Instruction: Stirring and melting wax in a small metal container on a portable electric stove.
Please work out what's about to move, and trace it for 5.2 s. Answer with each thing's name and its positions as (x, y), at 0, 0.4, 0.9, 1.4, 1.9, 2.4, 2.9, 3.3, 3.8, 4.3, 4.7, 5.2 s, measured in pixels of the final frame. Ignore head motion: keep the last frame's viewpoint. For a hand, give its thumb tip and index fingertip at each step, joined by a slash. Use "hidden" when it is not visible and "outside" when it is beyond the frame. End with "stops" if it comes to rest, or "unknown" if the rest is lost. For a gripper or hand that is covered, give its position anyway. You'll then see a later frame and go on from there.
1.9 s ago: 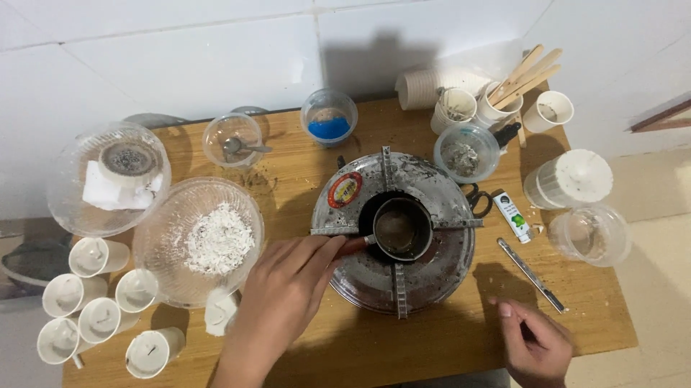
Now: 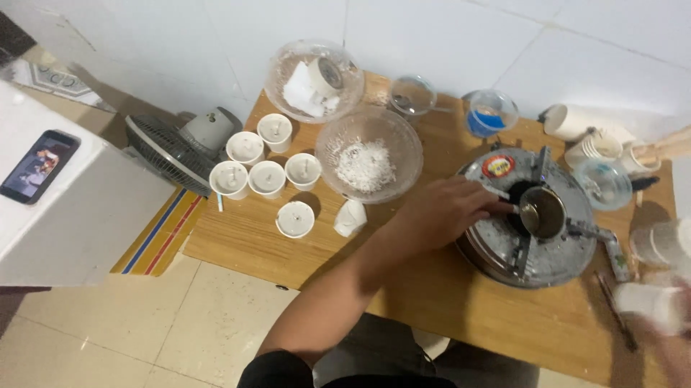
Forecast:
small metal pot with wooden handle: (541, 212) (554, 216) stops
white paper cup: (650, 305) (582, 311) (594, 313) (600, 320) (628, 332) outside outside (647, 372) (623, 321) (619, 326) (607, 325) (613, 326)
left hand: (486, 215)/(494, 201) (497, 216)/(508, 204) stops
right hand: (614, 341)/(660, 295) (546, 319)/(583, 282) (553, 317)/(593, 295) (560, 319)/(602, 303) (575, 326)/(625, 312) outside outside (610, 365)/(655, 332) (586, 315)/(630, 298) (575, 317)/(622, 300) (579, 324)/(613, 302) (581, 319)/(624, 303)

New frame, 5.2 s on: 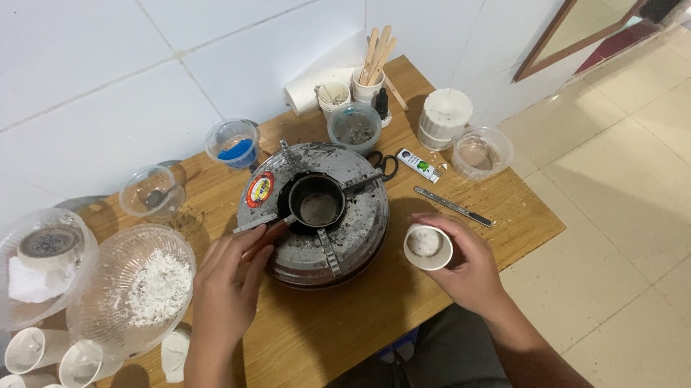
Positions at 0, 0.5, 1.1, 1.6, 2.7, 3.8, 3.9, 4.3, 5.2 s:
white paper cup: (428, 247) (438, 254) (441, 257) (439, 256) (411, 246) (401, 254) stops
black-handled scissors: (381, 165) (381, 165) (381, 165) (381, 165) (381, 165) (381, 165) (391, 168) (433, 179) (526, 206)
right hand: (408, 261)/(420, 220) (406, 263)/(423, 230) (409, 267)/(431, 234) (406, 269)/(422, 232) (391, 270)/(403, 227) (404, 173)/(379, 161) (397, 171)/(369, 162) (402, 179)/(388, 167) (548, 223)/(545, 210)

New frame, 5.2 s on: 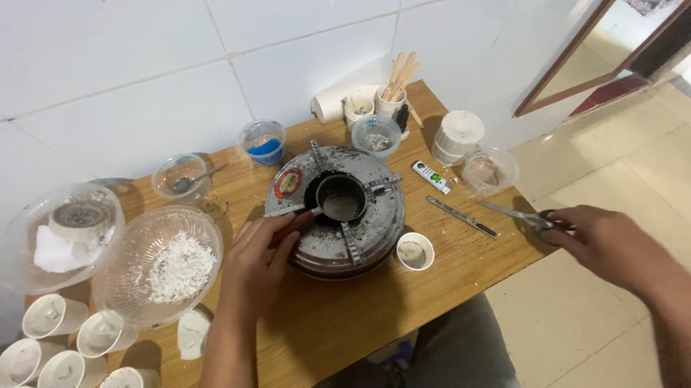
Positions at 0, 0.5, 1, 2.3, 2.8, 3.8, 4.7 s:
small metal pot with wooden handle: (340, 198) (337, 196) (326, 208) (331, 196) (334, 185) (322, 183) (327, 184)
black-handled scissors: (529, 219) (497, 215) (485, 212) stops
long metal spoon: (194, 180) (194, 180) (194, 180) (386, 77) (400, 133) (399, 139) (390, 139)
left hand: (293, 236)/(294, 218) (294, 234)/(294, 216) (288, 234)/(286, 218) (285, 228)/(289, 212) (286, 223)/(289, 204) (279, 220)/(277, 203) (284, 222)/(282, 204)
right hand: (549, 235)/(546, 223) (520, 233)/(518, 226) (265, 174)/(274, 165) (432, 56)/(435, 69) (451, 106)/(455, 120) (450, 110)/(456, 125) (432, 113)/(434, 118)

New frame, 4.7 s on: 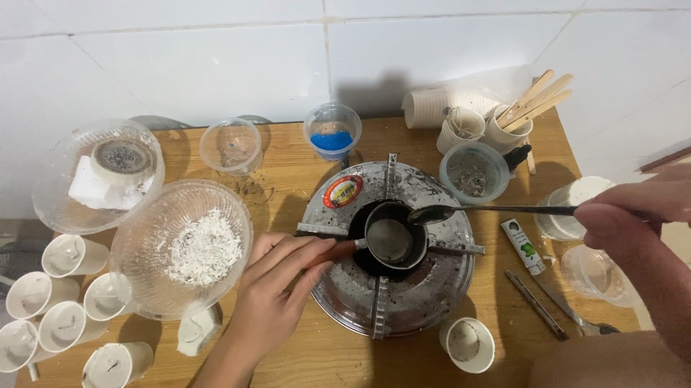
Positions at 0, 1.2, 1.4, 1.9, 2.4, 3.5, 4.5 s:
left hand: (326, 265)/(332, 242) (327, 268)/(333, 244) (327, 268)/(334, 244) (329, 269)/(338, 246) (330, 271)/(341, 251) stops
right hand: (590, 208)/(585, 209) (585, 220)/(582, 212) (583, 221)/(578, 212) (578, 219)/(575, 212) (585, 222)/(578, 211) (587, 219)/(579, 210) (582, 216)/(577, 218)

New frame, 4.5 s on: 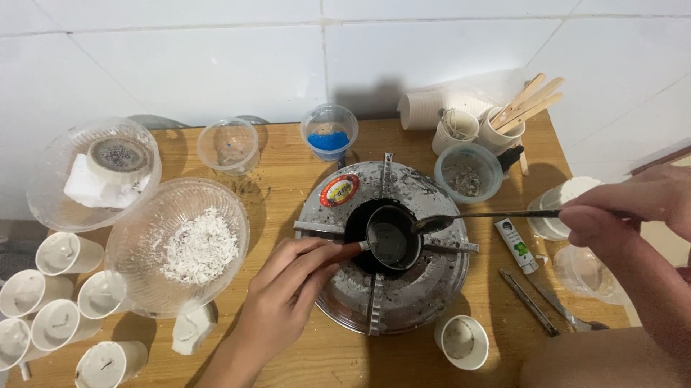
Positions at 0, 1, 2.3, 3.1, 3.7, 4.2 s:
long metal spoon: (503, 214) (399, 224) (398, 232) (391, 238) (391, 229) (397, 247)
right hand: (571, 211)/(566, 213) (415, 229)/(402, 228) (415, 240)/(410, 246) (411, 248)/(421, 264) (414, 233)/(413, 248) (417, 253)/(435, 271)

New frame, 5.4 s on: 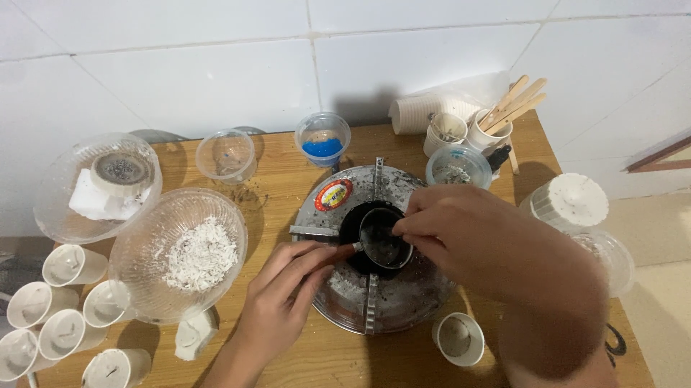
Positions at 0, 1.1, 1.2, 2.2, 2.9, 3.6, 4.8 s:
long metal spoon: (385, 234) (392, 222) (382, 226) (391, 229) (389, 221) (393, 229) (395, 228)
right hand: (411, 235)/(423, 257) (408, 223)/(408, 234) (406, 226)/(402, 234) (407, 230)/(405, 239) (406, 220)/(396, 227) (407, 229)/(407, 238) (408, 229)/(410, 239)

